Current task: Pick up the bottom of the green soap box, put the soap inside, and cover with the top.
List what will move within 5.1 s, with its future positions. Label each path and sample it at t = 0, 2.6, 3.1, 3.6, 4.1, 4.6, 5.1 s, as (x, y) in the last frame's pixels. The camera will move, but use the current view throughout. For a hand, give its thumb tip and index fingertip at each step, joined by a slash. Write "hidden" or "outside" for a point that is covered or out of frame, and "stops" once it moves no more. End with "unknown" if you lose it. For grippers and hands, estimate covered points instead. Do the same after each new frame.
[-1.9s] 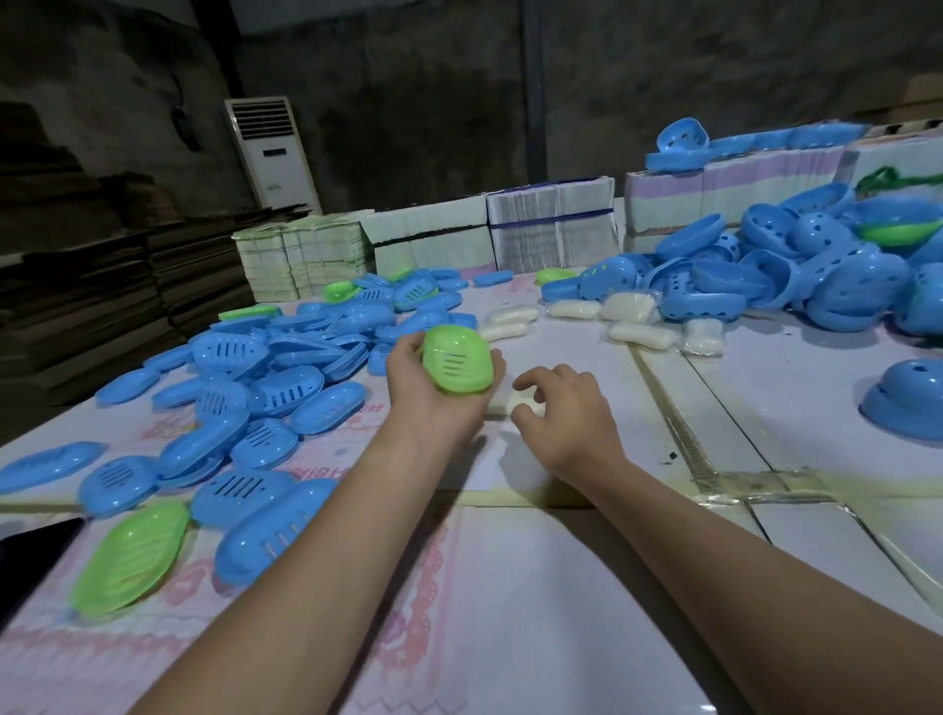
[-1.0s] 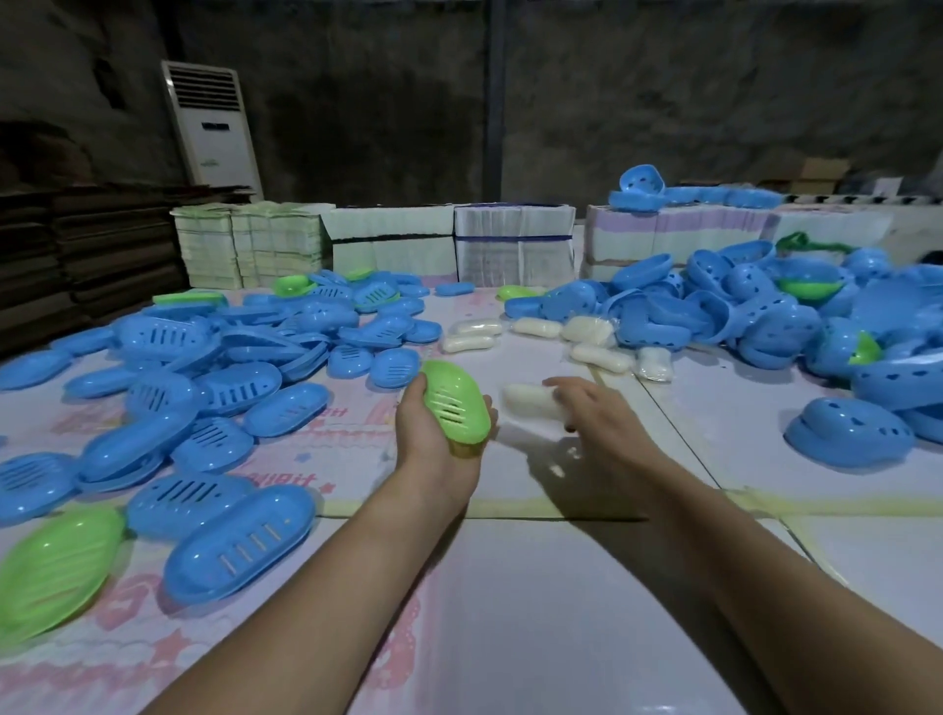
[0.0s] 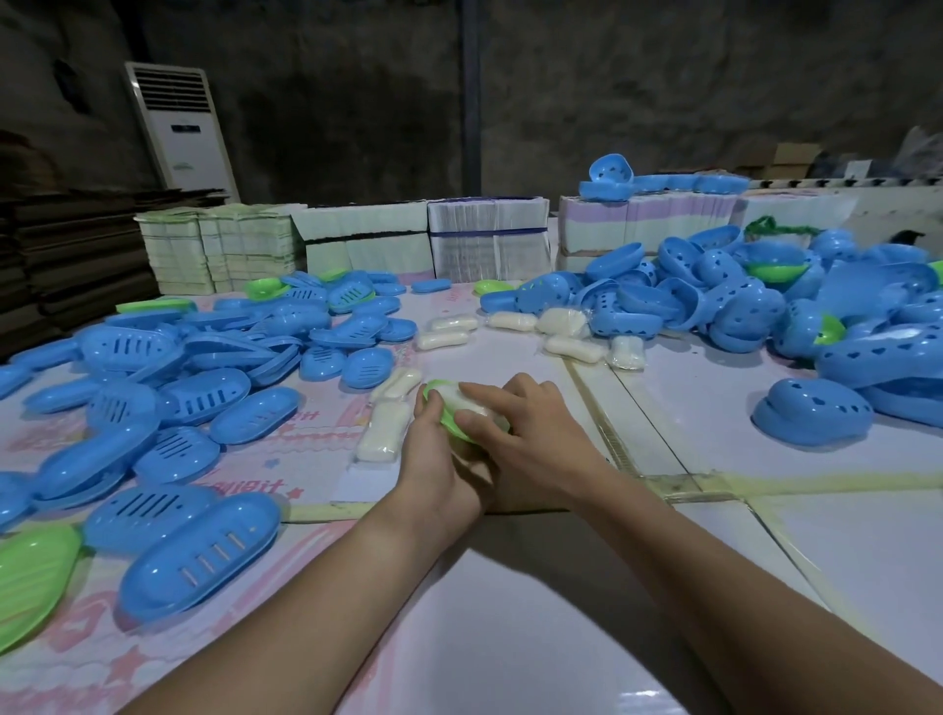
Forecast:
green slotted soap box bottom: (458, 413) hidden (526, 426) (467, 418) (462, 408) (487, 399) (506, 395)
wrapped white soap bar: (470, 407) hidden (511, 427) (465, 413) (457, 383) hidden hidden
green perforated soap box lid: (830, 330) (774, 350) (700, 352) (507, 399) (496, 432) (518, 406) (533, 399)
right hand: (461, 409)/(457, 379) (787, 337)/(796, 326) (713, 323)/(709, 322) (487, 400)/(502, 370) (479, 438)/(491, 364) (505, 397)/(513, 352) (524, 382)/(521, 350)

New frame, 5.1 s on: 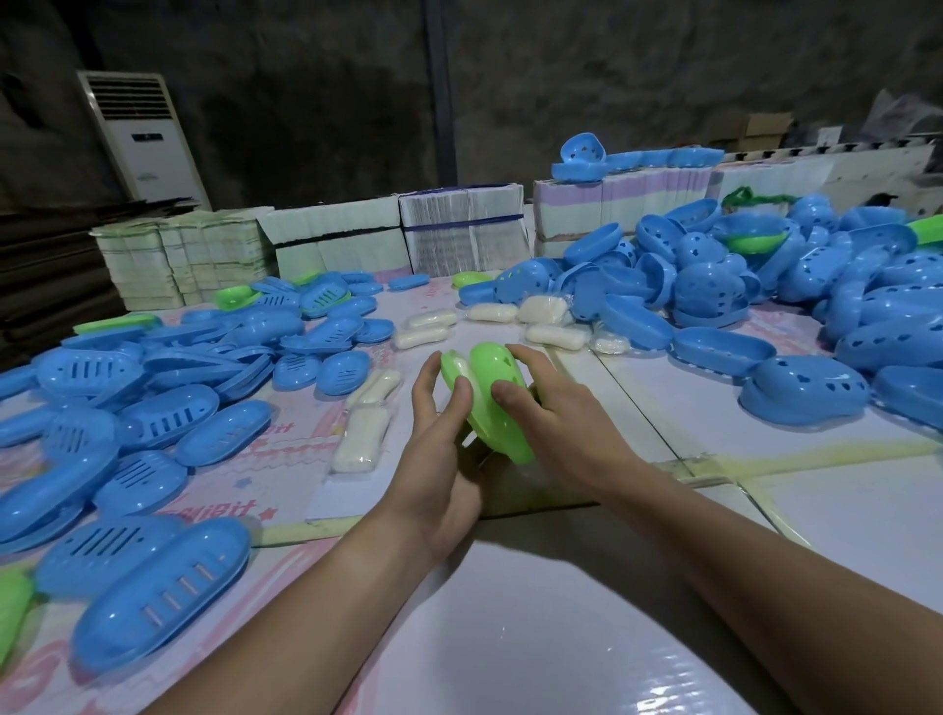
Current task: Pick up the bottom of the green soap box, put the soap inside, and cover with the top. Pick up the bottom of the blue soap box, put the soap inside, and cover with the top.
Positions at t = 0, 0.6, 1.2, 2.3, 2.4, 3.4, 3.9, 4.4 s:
green slotted soap box bottom: (469, 398) (492, 407) (503, 414) (855, 356) outside outside outside hidden
green perforated soap box lid: (500, 400) (509, 400) (513, 407) (871, 343) outside outside outside hidden
left hand: (477, 381)/(460, 346) (507, 391)/(490, 353) (505, 381)/(497, 349) (488, 394)/(514, 382) (494, 402)/(522, 389) (482, 403)/(513, 401) (477, 393)/(503, 397) (430, 385)/(438, 385)
right hand: (499, 378)/(497, 343) (506, 379)/(501, 342) (508, 382)/(495, 354) (791, 342)/(823, 286) (905, 343)/outside outside (559, 329)/(549, 321) (474, 410)/(456, 406)

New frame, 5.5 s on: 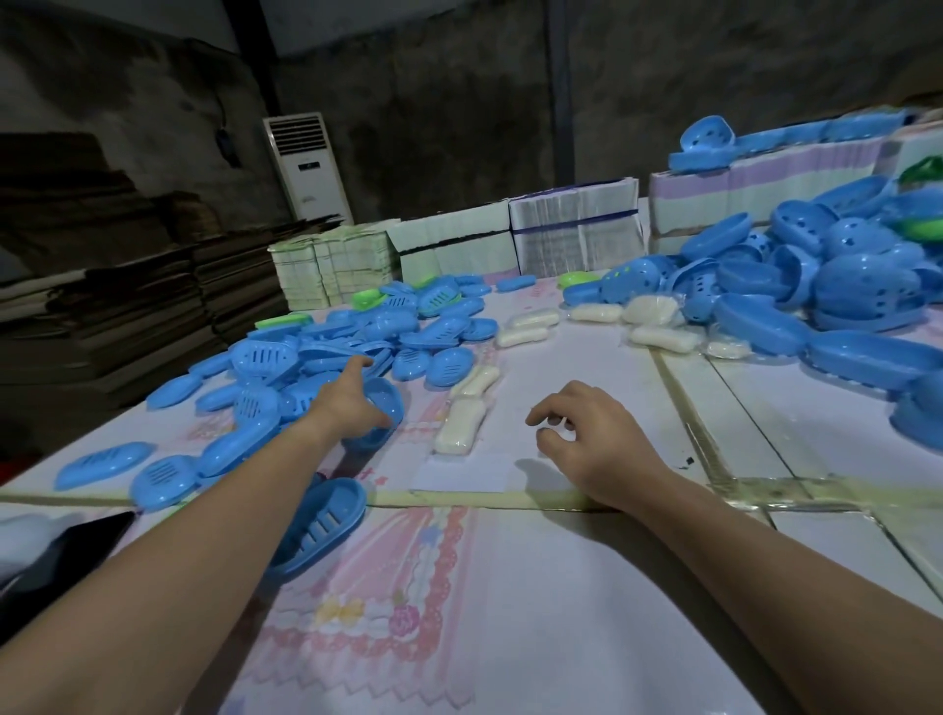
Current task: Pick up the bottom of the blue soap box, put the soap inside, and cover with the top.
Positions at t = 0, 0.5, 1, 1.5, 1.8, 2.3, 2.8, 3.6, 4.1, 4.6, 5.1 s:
blue slotted soap box bottom: (374, 413) (517, 395) (524, 427) (499, 428) (498, 416) (498, 414) (508, 413) (515, 402) (540, 410) (534, 414) (541, 419)
wrapped white soap bar: (665, 339) (665, 339) (665, 339) (649, 337) (647, 336) (599, 364) (528, 399) (522, 395) (544, 404) (536, 416) (541, 419)
blue perforated soap box lid: (875, 361) (875, 361) (875, 361) (875, 361) (875, 361) (875, 361) (875, 361) (875, 361) (875, 361) (879, 354) (711, 346)
left hand: (391, 423)/(371, 366) (521, 372)/(545, 379) (508, 386)/(568, 396) (508, 374)/(559, 392) (496, 378)/(557, 396) (492, 379)/(545, 393) (498, 376)/(526, 374) (495, 364)/(544, 370) (515, 370)/(558, 371) (514, 380)/(574, 393) (515, 380)/(573, 394)
right hand: (541, 428)/(526, 423) (591, 397)/(573, 385) (625, 388)/(612, 373) (656, 357)/(668, 349) (649, 354)/(668, 345) (605, 355)/(602, 364) (520, 400)/(524, 385) (532, 390)/(519, 373) (543, 395)/(543, 394) (800, 381)/(805, 382) (694, 350)/(663, 334)

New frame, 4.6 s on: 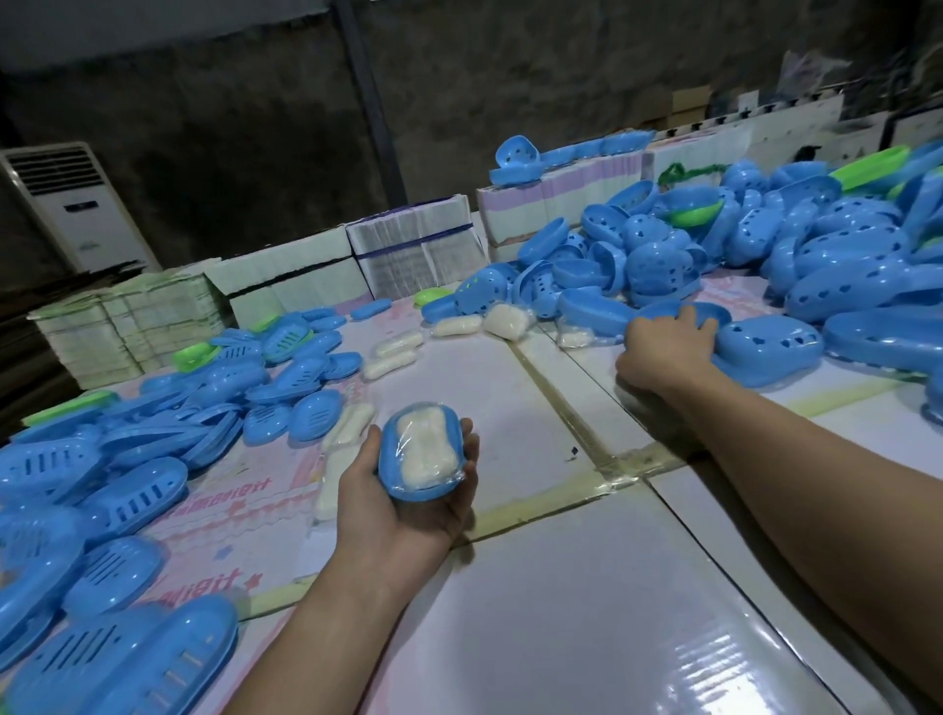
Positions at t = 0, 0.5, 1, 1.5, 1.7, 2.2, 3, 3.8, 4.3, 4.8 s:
blue slotted soap box bottom: (423, 451) (427, 454) (413, 462) (405, 471) (407, 472) (404, 458) (420, 442) (425, 441) (414, 432) (414, 432)
blue perforated soap box lid: (684, 320) (566, 339) (455, 432) (420, 457) (417, 457) (417, 444) (431, 431) (437, 430) (424, 420) (426, 417)
left hand: (393, 415)/(458, 413) (394, 415)/(457, 415) (372, 416)/(431, 401) (366, 417)/(425, 415) (358, 412)/(430, 419) (372, 401)/(391, 390) (382, 401)/(395, 380) (391, 397)/(396, 375) (386, 394)/(380, 370) (384, 396)/(380, 377)
right hand: (637, 354)/(641, 354) (554, 346)/(524, 336) (450, 376)/(437, 374) (407, 409)/(413, 402) (389, 468)/(412, 401) (399, 445)/(411, 385) (413, 423)/(419, 381) (424, 420)/(419, 384) (417, 422)/(416, 355) (415, 412)/(419, 347)

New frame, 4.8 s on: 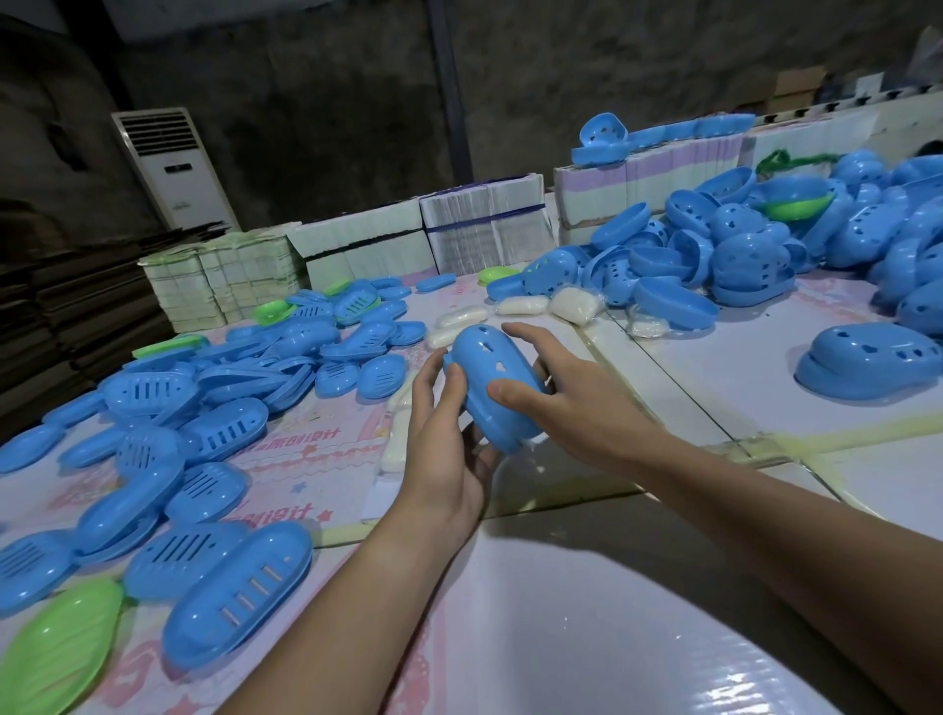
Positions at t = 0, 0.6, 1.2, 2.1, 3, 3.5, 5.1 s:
blue slotted soap box bottom: (485, 400) (484, 429) (482, 424) (470, 395) (483, 402) (465, 419) outside
wrapped white soap bar: hidden (497, 427) (489, 428) (464, 375) hidden hidden hidden
blue perforated soap box lid: (498, 386) (511, 391) (497, 405) (491, 380) (492, 390) (471, 411) outside
left hand: (460, 362)/(456, 343) (467, 372)/(495, 373) (460, 364)/(488, 365) (441, 355)/(439, 338) (463, 350)/(467, 334) (434, 360)/(454, 350) unknown
right hand: (490, 380)/(497, 318) (502, 366)/(495, 362) (488, 383)/(488, 360) (494, 371)/(491, 327) (497, 369)/(480, 331) (472, 388)/(470, 350) outside

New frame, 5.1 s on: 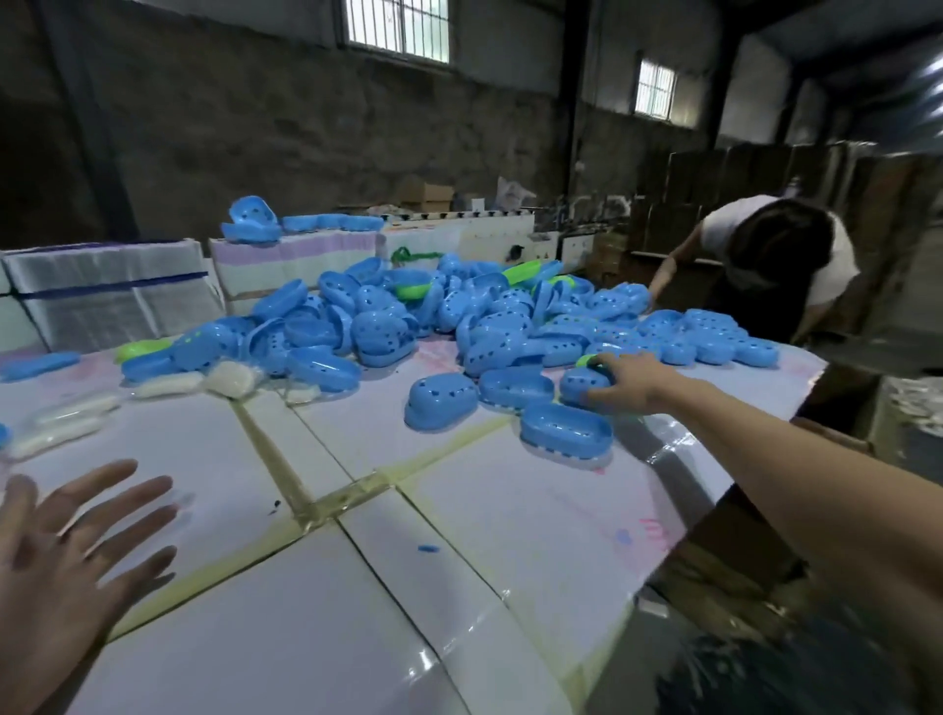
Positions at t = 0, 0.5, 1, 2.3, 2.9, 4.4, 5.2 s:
blue slotted soap box bottom: outside outside outside outside outside (64, 521) (114, 503)
wrapped white soap bar: outside outside outside outside outside (76, 472) (88, 486)
right hand: (577, 390)/(593, 363) (581, 387)/(594, 363) (427, 336)/(427, 326) (69, 524)/(43, 523) (64, 505)/(55, 515) (50, 470)/(39, 400) (76, 497)/(74, 451)

